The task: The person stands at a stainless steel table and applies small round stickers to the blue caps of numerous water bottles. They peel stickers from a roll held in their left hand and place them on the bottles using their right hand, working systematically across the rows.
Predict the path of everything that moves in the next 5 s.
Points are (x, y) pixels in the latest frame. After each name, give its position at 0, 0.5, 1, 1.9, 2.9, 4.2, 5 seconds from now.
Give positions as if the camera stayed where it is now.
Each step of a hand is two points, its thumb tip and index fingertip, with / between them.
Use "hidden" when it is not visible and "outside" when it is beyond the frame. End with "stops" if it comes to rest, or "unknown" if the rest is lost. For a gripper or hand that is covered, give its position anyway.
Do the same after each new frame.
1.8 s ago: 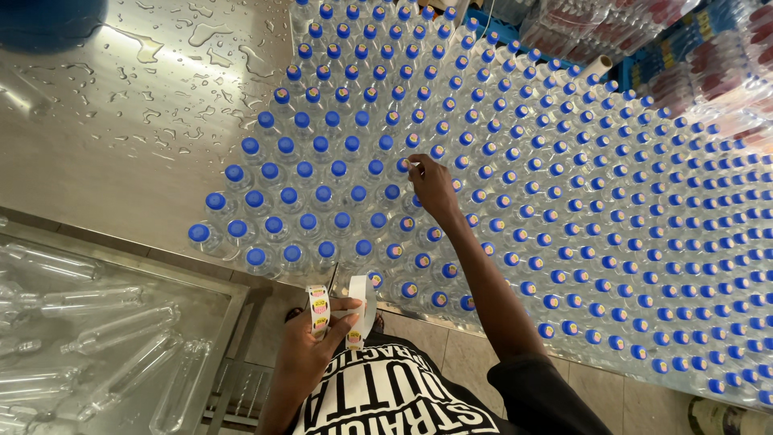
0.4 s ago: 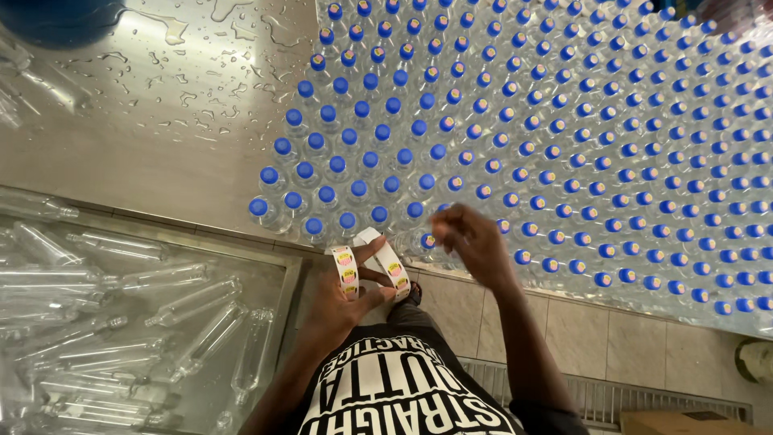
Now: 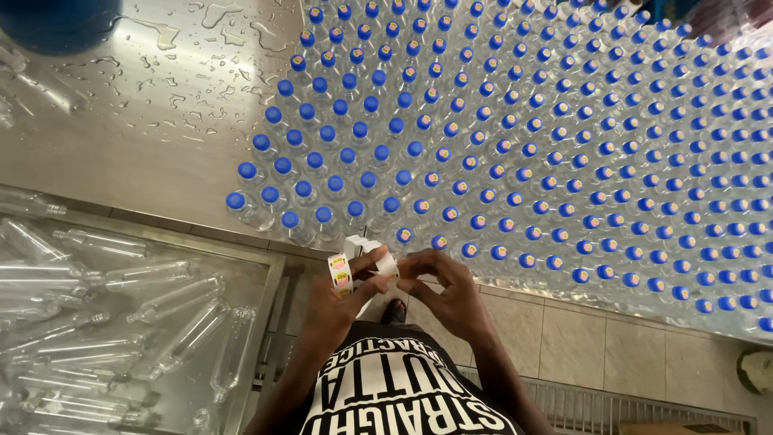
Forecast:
white strip of round stickers: (359, 260) (430, 299) (436, 320) (381, 299) (409, 273) (412, 276) (420, 275)
left hand: (386, 281)/(380, 248) (457, 319)/(451, 294) (469, 331)/(470, 314) (416, 302)/(419, 288) (444, 284)/(443, 265) (442, 285)/(446, 270) (443, 281)/(449, 269)
right hand: (399, 284)/(401, 262) (467, 316)/(470, 300) (481, 330)/(482, 319) (423, 312)/(420, 309) (456, 280)/(459, 282) (450, 287)/(458, 276) (455, 282)/(455, 274)

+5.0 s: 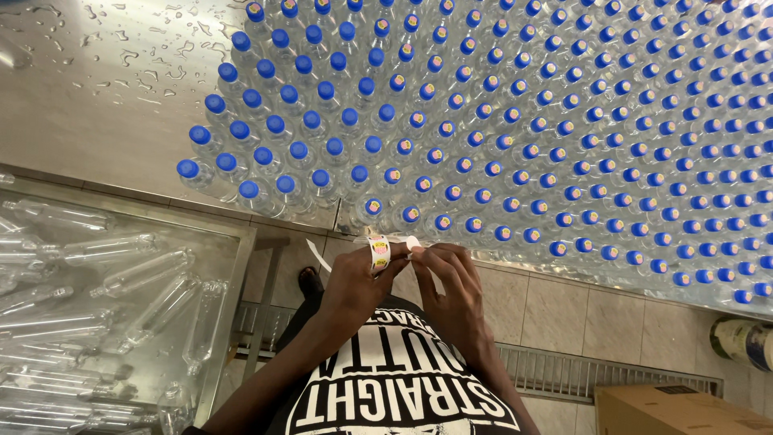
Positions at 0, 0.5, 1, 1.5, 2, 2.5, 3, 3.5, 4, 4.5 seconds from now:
small round sticker: (413, 243) (416, 236) (433, 240) (472, 244) (455, 240) (438, 236) (438, 235) (475, 212) (457, 237) (437, 225)
small round sticker: hidden hidden hidden (446, 251) (427, 239) (421, 241) (420, 232) hidden hidden hidden
left hand: (405, 257)/(412, 245) (408, 263)/(410, 243) (407, 266)/(408, 228) (416, 263)/(413, 228) (408, 265)/(412, 245) (410, 265)/(409, 254) (413, 267)/(413, 248) (411, 261)/(408, 230) (412, 276)/(413, 242) (404, 264)/(409, 246)
right hand: (415, 259)/(413, 250) (417, 261)/(418, 243) (434, 272)/(439, 252) (441, 276)/(474, 249) (418, 267)/(446, 243) (420, 269)/(435, 245) (420, 266)/(436, 237) (438, 266)/(478, 223) (428, 272)/(458, 244) (415, 271)/(432, 248)

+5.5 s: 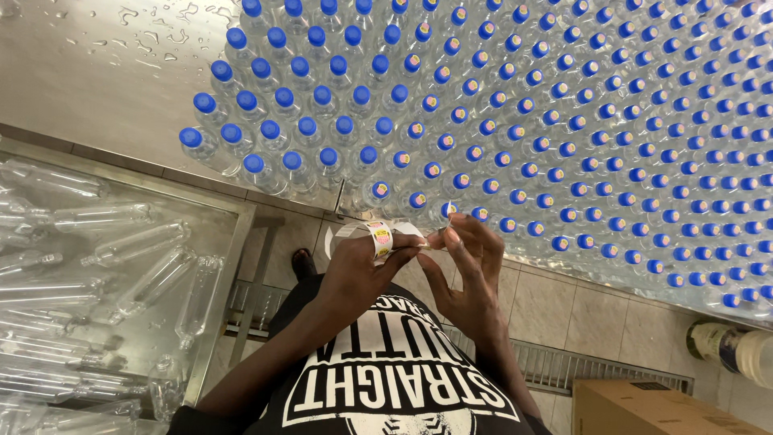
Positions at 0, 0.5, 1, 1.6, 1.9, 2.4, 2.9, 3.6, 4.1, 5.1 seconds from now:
white strip of round stickers: (380, 239) (375, 241) (334, 258) (304, 256) (309, 253) (307, 252) (303, 252) (303, 250) (307, 247) (299, 249)
small round sticker: (449, 209) (443, 211) (415, 140) (383, 104) (375, 107) (377, 104) (395, 90) (409, 79) (387, 92) (398, 89)
small round sticker: hidden hidden (413, 144) (383, 119) (370, 108) (364, 107) (378, 95) (405, 89) (376, 95) (393, 88)
left hand: (416, 244)/(421, 234) (409, 248)/(414, 239) (360, 265)/(362, 240) (322, 263)/(329, 242) (325, 259)/(333, 239) (322, 257)/(331, 237) (319, 259)/(328, 239) (318, 257)/(327, 236) (320, 253)/(330, 234) (313, 255)/(323, 238)
right hand: (424, 254)/(445, 229) (422, 251)/(442, 226) (390, 193)/(420, 149) (370, 151)/(386, 106) (368, 149)/(371, 112) (362, 148)/(362, 112) (373, 136)/(378, 99) (398, 123)/(410, 81) (383, 132)/(373, 97) (383, 131)/(394, 90)

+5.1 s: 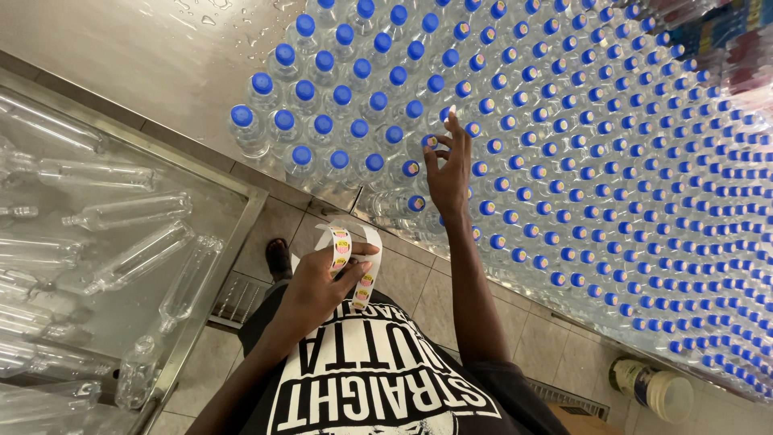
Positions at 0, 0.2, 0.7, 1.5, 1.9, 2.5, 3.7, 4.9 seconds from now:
small round sticker: (458, 114) (465, 106) (468, 94) (481, 94) (481, 94) (468, 88) (465, 29) (465, 29)
right hand: (430, 148)/(454, 114) (432, 142)/(464, 110) (441, 132)/(474, 99) (467, 121)/(483, 97) (466, 119)/(482, 98) (456, 124)/(475, 93) (473, 60)/(459, 59) (450, 50)/(450, 49)

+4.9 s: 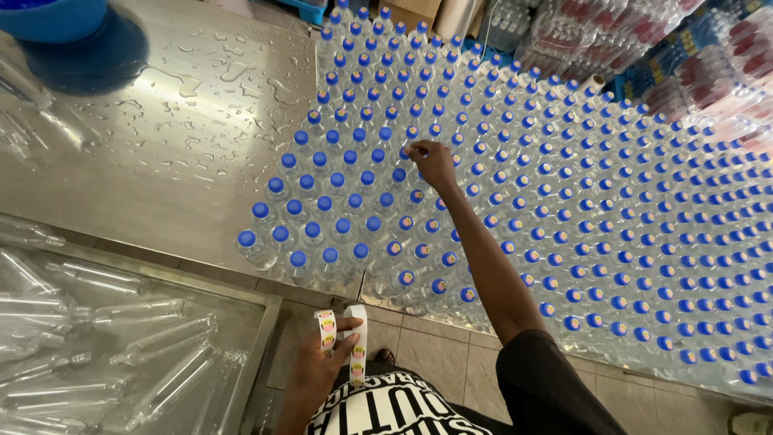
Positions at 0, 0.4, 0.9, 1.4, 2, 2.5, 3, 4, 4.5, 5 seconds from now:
white strip of round stickers: (343, 331) (325, 332) (324, 329) (383, 336) (407, 329) (356, 324) (329, 332) (335, 314) (377, 299) (388, 308)
left hand: (355, 335)/(360, 324) (338, 332)/(342, 319) (337, 324)/(341, 309) (395, 329)/(399, 320) (426, 326)/(413, 301) (372, 320)/(371, 303) (350, 325)/(344, 296) (362, 329)/(360, 292) (405, 321)/(399, 285) (411, 314)/(416, 292)
right hand: (406, 148)/(408, 147) (412, 149)/(412, 149) (414, 355)/(419, 359) (465, 396)/(457, 400) (487, 393)/(472, 393) (643, 330)/(632, 305) (620, 342)/(617, 314) (372, 329)/(368, 308) (408, 315)/(407, 300) (423, 314)/(421, 304)

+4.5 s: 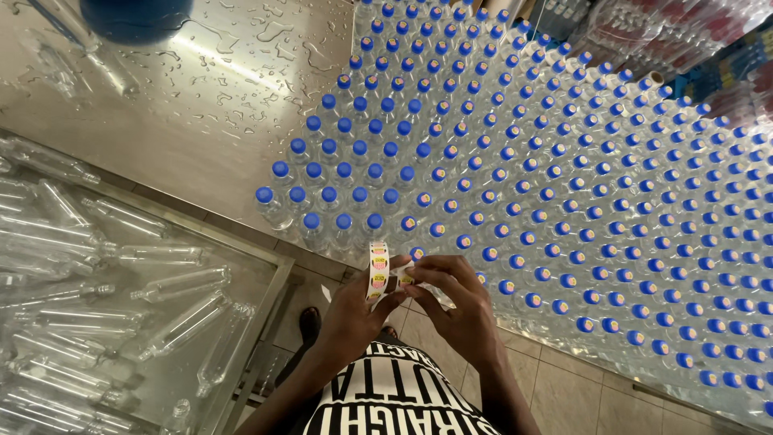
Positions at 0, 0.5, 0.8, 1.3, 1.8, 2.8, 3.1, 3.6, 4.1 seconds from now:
white strip of round stickers: (380, 268) (390, 278) (386, 286) (373, 289) (363, 280) (378, 290) (376, 288) (378, 283) (392, 281)
small round sticker: hidden hidden hidden (403, 292) (411, 285) (428, 268) (423, 275) (429, 264) (456, 262)
left hand: (406, 294)/(405, 258) (413, 288)/(422, 267) (409, 293)/(418, 277) (403, 299)/(406, 286) (392, 303)/(385, 263) (409, 302)/(411, 285) (410, 296)/(414, 285) (414, 299)/(413, 275) (422, 307)/(420, 273)
right hand: (410, 287)/(410, 272) (425, 289)/(425, 279) (421, 295)/(419, 292) (411, 297)/(409, 299) (411, 304)/(414, 301) (416, 298)/(428, 276) (420, 295)/(422, 277) (424, 295)/(431, 269) (435, 300)/(460, 263)

